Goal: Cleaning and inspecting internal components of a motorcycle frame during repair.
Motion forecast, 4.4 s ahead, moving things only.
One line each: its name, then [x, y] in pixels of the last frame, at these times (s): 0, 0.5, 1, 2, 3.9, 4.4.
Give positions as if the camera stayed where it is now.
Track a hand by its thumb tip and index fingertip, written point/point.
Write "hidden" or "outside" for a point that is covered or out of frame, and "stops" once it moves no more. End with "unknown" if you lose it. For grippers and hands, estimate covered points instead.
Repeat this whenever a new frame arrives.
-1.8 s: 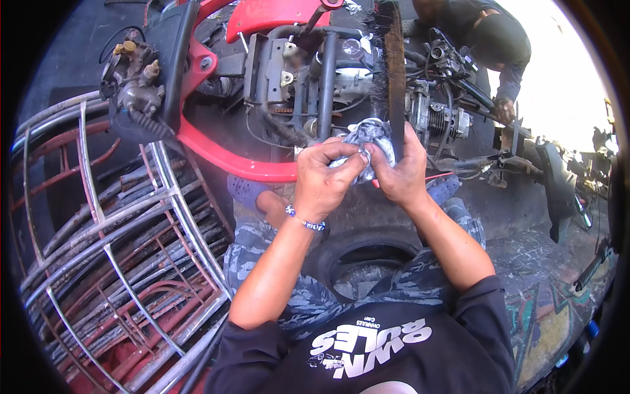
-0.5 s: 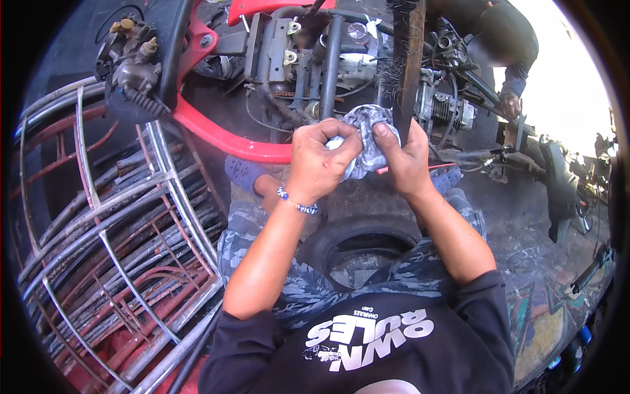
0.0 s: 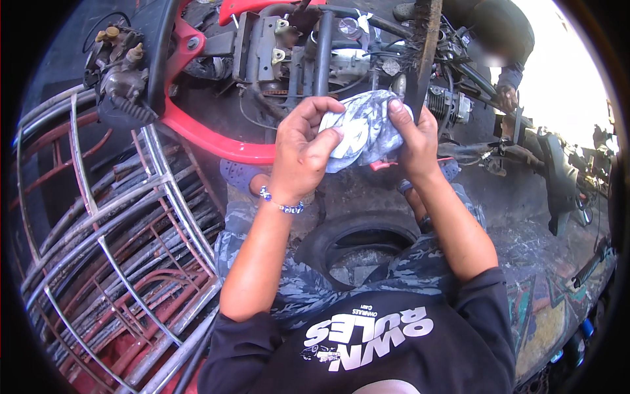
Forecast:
wooden-handled wire brush: [424, 57] [413, 52] [399, 61] [393, 58] [379, 53] [369, 54]
left hand: [340, 128]/[343, 109] [360, 141]/[358, 119] [359, 132]/[356, 119] [360, 130]/[355, 121] [332, 142]/[339, 118] [358, 138]/[350, 127]
right hand: [389, 104]/[383, 102] [375, 106]/[384, 101] [369, 114]/[382, 104] [363, 119]/[372, 106] [361, 113]/[371, 100] [357, 120]/[367, 104]

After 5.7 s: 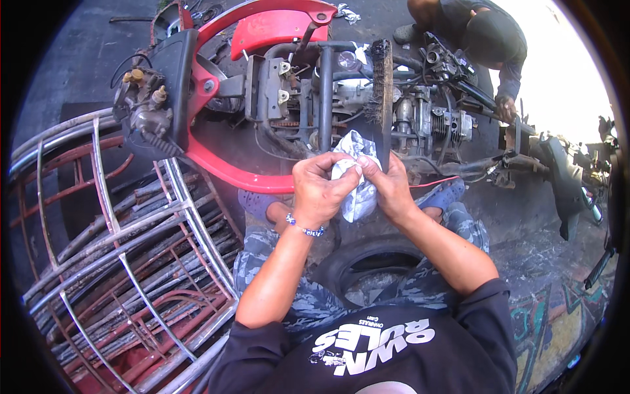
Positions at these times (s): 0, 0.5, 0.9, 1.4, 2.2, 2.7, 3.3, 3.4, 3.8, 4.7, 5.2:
wooden-handled wire brush: [384, 106] [385, 106] [393, 101] [394, 99] [379, 98] [340, 105] [362, 95] [363, 95] [378, 91] [386, 99] [468, 100]
stained white rag: [355, 175] [357, 175] [360, 168] [360, 165] [357, 168] [340, 169] [351, 166] [348, 167] [355, 169] [359, 166] [310, 170]
left hand: [358, 166]/[355, 162] [359, 170]/[356, 164] [357, 171]/[355, 158] [354, 167]/[352, 151] [357, 171]/[358, 167] [339, 172]/[340, 168] [343, 164]/[346, 163] [341, 163]/[344, 161] [350, 162]/[355, 159] [341, 155]/[374, 144] [311, 173]/[308, 156]
right hand: [361, 158]/[356, 148] [360, 160]/[356, 149] [363, 154]/[359, 147] [364, 152]/[362, 142] [358, 157]/[361, 143] [348, 162]/[357, 153] [358, 156]/[367, 144] [357, 156]/[366, 145] [359, 157]/[368, 149] [374, 163]/[379, 148] [439, 135]/[424, 134]

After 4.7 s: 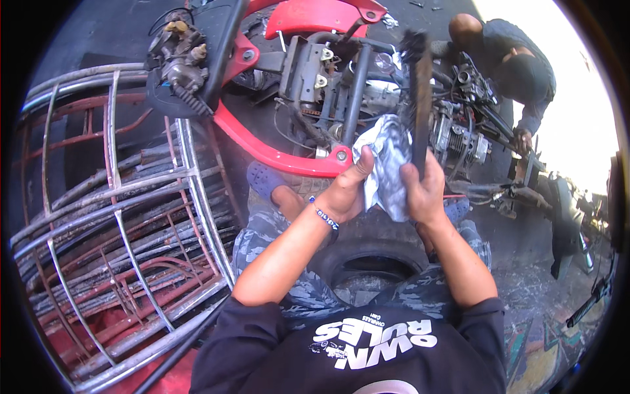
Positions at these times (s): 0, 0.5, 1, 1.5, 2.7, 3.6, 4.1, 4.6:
wooden-handled wire brush: [421, 106] [495, 125] [509, 128] [496, 118] [486, 113] [351, 138] [346, 102] [340, 116]
stained white rag: [385, 164] [336, 157] [255, 151] [248, 153] [228, 136] [234, 134] [237, 125] [235, 126]
left hand: [372, 149]/[401, 146] [337, 161]/[338, 144] [244, 163]/[234, 148] [283, 152]/[267, 151] [254, 125]/[241, 123] [257, 123]/[244, 116] [253, 120]/[252, 128] [251, 119]/[253, 130]
right hand: [399, 164]/[405, 151] [463, 151]/[449, 147] [474, 150]/[460, 146] [462, 148]/[449, 147] [454, 149]/[448, 153] [372, 173]/[382, 159] [373, 117]/[380, 110] [372, 126]/[360, 110]

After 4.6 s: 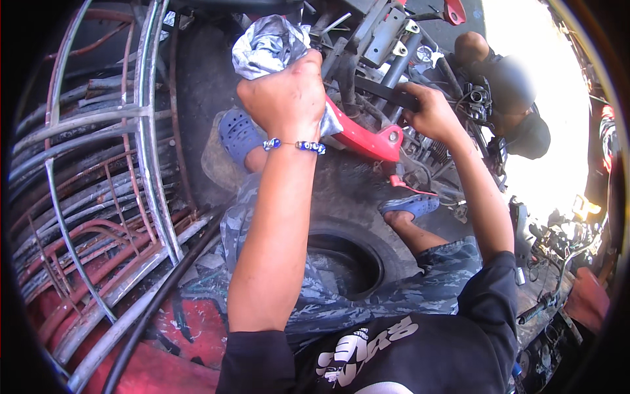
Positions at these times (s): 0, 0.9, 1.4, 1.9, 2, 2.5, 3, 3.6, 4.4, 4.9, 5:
wooden-handled wire brush: [374, 89] [366, 102] [464, 142] [464, 193] [464, 196] [512, 237] [507, 241] [452, 182] [472, 203] [477, 189] [481, 187]
stained white rag: [273, 51] [254, 62] [260, 54] [240, 52] [227, 47] [225, 43] [234, 70] [213, 57] [204, 51] [213, 53] [207, 46]
left hand: [305, 51]/[295, 67] [313, 47]/[296, 53] [294, 47]/[278, 49] [276, 40]/[271, 40] [262, 37]/[259, 37] [252, 37]/[248, 36] [257, 44]/[251, 42] [240, 34]/[247, 36] [237, 29]/[234, 36] [245, 31]/[239, 37] [244, 27]/[240, 33]
right hand: [407, 112]/[398, 91] [387, 116]/[385, 104] [475, 175]/[465, 166] [454, 203]/[447, 203] [455, 204]/[448, 202] [511, 238]/[505, 230] [504, 232]/[500, 229] [434, 207]/[429, 201] [462, 227]/[456, 206] [468, 207]/[458, 195] [470, 209]/[460, 196]

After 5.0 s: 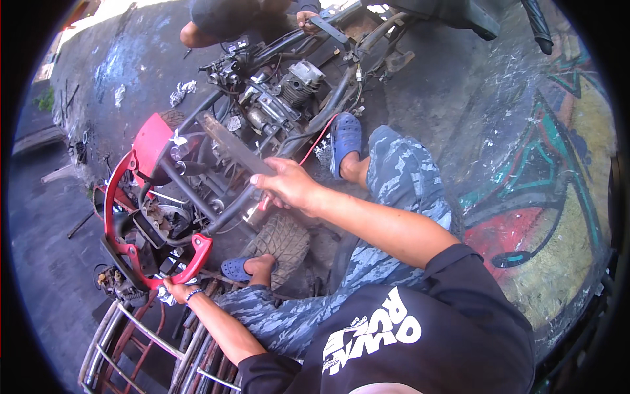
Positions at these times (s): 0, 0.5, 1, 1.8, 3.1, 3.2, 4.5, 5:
wooden-handled wire brush: [239, 153] [242, 174] [280, 157] [278, 167] [178, 239] [177, 239] [205, 221] [300, 211]
stained white rag: [169, 292] [173, 292] [178, 283] [179, 279] [180, 277] [179, 278] stops
left hand: [164, 275]/[168, 273] [172, 269]/[175, 267] [175, 265]/[177, 263] [176, 261]/[176, 265] [171, 262]/[175, 263] [170, 264]/[174, 264] [174, 268]/[177, 268] [172, 264]/[177, 262]
right hand: [252, 181]/[253, 177] [258, 201]/[262, 186] [294, 170]/[302, 169] [300, 182]/[301, 174] [183, 232]/[185, 221] [183, 232]/[185, 221] [200, 203]/[195, 190] [312, 208]/[326, 206]

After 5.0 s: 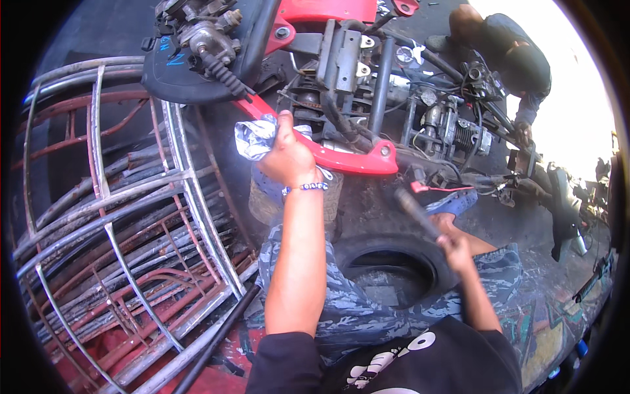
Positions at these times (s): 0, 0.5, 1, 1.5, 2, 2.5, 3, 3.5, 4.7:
wooden-handled wire brush: [421, 219] [352, 139] [338, 135] [344, 134] [355, 118] [356, 120] [355, 122] [351, 112] [351, 126]
right hand: [440, 232]/[442, 239] [348, 182]/[354, 175] [322, 176]/[330, 162] [323, 169]/[323, 161] [320, 147]/[324, 142] [324, 139]/[333, 144] [324, 152]/[332, 148] [316, 154]/[317, 149] [327, 165]/[326, 158]

